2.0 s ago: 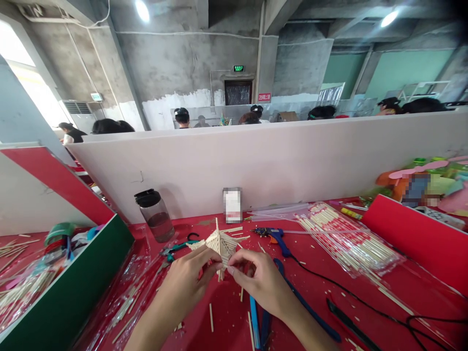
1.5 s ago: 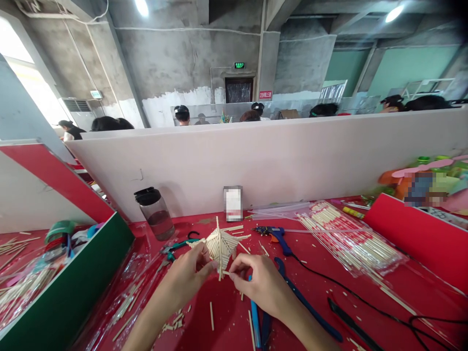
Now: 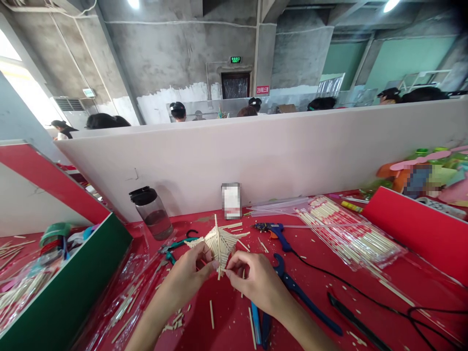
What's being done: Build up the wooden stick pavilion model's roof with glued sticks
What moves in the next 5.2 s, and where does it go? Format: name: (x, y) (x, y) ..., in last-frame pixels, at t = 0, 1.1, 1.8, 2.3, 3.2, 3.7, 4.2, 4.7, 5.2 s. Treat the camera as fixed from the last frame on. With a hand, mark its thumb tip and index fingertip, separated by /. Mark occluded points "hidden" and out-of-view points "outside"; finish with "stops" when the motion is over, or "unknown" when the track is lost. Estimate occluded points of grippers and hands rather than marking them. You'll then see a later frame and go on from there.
blue marker pen: (255, 322) (255, 322) (255, 322) (255, 322) (255, 322) (255, 308) (266, 270) (251, 251) (243, 251)
left hand: (217, 260)/(209, 263) (228, 290)/(226, 297) (229, 273)/(230, 270) (228, 273)/(228, 272) stops
right hand: (228, 274)/(227, 275) (230, 272)/(228, 272) (229, 272)/(234, 270) (228, 270)/(235, 268) (243, 254)/(246, 255) (246, 289)/(251, 283) (254, 254)/(252, 259) (255, 256)/(247, 252) (247, 256)/(241, 253)

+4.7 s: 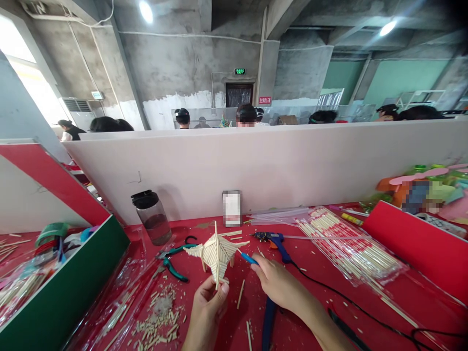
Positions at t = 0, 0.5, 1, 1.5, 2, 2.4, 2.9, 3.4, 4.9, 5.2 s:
blue marker pen: (252, 261) (244, 260) (246, 265) (246, 257) (249, 271) (248, 273) (248, 272) (248, 272) (256, 269) (253, 283)
left hand: (229, 284)/(226, 287) (229, 284)/(227, 286) (229, 284)/(227, 284) (229, 285)/(227, 284) (230, 283)/(229, 282) (229, 283)/(228, 283) (229, 283)/(228, 284) (229, 283)/(228, 285) (228, 284)/(225, 282) (227, 288)/(212, 294)
right hand: (254, 266)/(247, 261) (246, 266)/(241, 263) (243, 266)/(241, 274) (245, 262)/(240, 268) (239, 270)/(238, 272) (238, 272)/(240, 278) (238, 273)/(240, 278) (237, 272)/(239, 278) (245, 269)/(259, 284) (248, 288)/(251, 289)

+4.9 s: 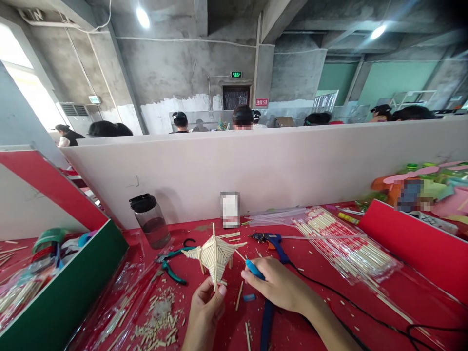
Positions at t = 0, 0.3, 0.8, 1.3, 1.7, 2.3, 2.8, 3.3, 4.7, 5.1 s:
blue marker pen: (254, 270) (252, 284) (242, 300) (265, 343) outside outside outside outside outside outside
translucent blue marker cap: (249, 297) (249, 297) (247, 312) (243, 329) (240, 346) (227, 338) (223, 329) (228, 333) outside (208, 335)
left hand: (226, 286)/(224, 284) (225, 290)/(211, 296) (212, 308)/(196, 321) (228, 335)/(215, 338) (226, 342)/(224, 337) (228, 342)/(231, 331) (225, 334)/(226, 314) (228, 337)/(227, 318) outside/(230, 341) (204, 320)/(213, 316)
right hand: (243, 270)/(256, 285) (246, 290)/(249, 291) (249, 305)/(243, 299) (242, 321)/(241, 318) (234, 340)/(236, 331) (241, 337)/(242, 326) (255, 325)/(255, 297) (251, 320)/(254, 297) (245, 334)/(242, 320) (240, 320)/(241, 317)

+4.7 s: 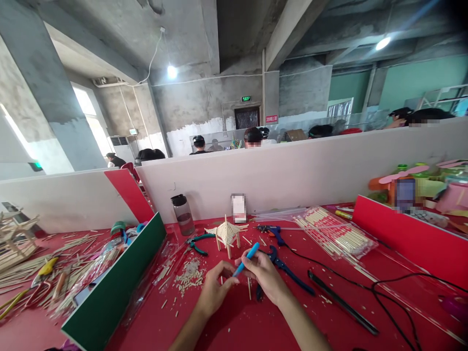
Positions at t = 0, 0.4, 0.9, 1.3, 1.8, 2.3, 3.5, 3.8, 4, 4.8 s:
blue marker pen: (246, 259) (231, 264) (228, 273) (225, 272) (225, 285) stops
translucent blue marker cap: (237, 273) (220, 264) (215, 270) (215, 266) (219, 274) (218, 266) stops
left hand: (239, 277)/(236, 275) (220, 263)/(225, 264) (214, 267)/(219, 271) (215, 261)/(218, 260) (224, 286)/(225, 273) (220, 280)/(222, 275) (222, 267)/(224, 247) (223, 268)/(225, 245) (224, 268)/(226, 245) (223, 267)/(228, 246)
right hand: (241, 258)/(242, 260) (242, 262)/(243, 264) (242, 272)/(239, 273) (240, 279)/(236, 275) (232, 289)/(230, 282) (229, 295)/(223, 290) (232, 246)/(232, 247) (233, 244)/(232, 248) stops

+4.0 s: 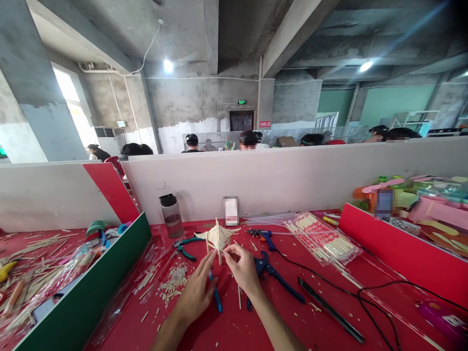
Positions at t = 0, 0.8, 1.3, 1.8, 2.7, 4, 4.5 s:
short wooden stick piece: (223, 252) (224, 253) (224, 256) (223, 258) (223, 271) (227, 274) (227, 272)
left hand: (214, 276)/(217, 251) (213, 275)/(220, 251) (213, 272)/(219, 250) (208, 268)/(211, 248) (221, 280)/(223, 268) (226, 283)/(228, 273) (226, 281)/(227, 271)
right hand: (225, 251)/(224, 255) (226, 254)/(225, 257) (228, 258)/(228, 260) (227, 259)/(225, 261) (222, 274)/(224, 274) (227, 275)/(228, 280) (227, 274)/(229, 281)

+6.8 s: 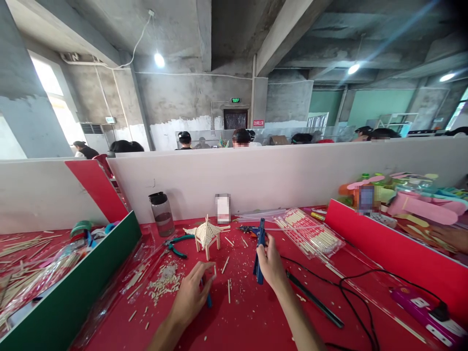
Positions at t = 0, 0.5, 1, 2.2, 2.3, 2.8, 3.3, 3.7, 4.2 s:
large blue-handled cutter: (261, 247) (256, 243) (244, 252) (232, 268) (231, 268) (231, 269) (229, 274) (226, 280) (226, 282)
short wooden stick piece: (215, 270) (216, 271) (225, 272) (190, 255) (197, 261) (195, 255) (185, 262) (200, 285) (170, 253)
left hand: (212, 275)/(215, 267) (214, 276)/(217, 268) (224, 278)/(226, 272) (189, 257)/(191, 253) (196, 265)/(199, 259) (184, 261)/(189, 255) (183, 266)/(186, 263) (200, 286)/(206, 284) (168, 256)/(173, 253)
right hand: (258, 243)/(261, 234) (255, 242)/(253, 250) (250, 254)/(236, 261) (242, 270)/(228, 287) (243, 270)/(227, 291) (242, 271)/(228, 292) (239, 275)/(228, 295) (235, 282)/(224, 299) (233, 283)/(229, 302)

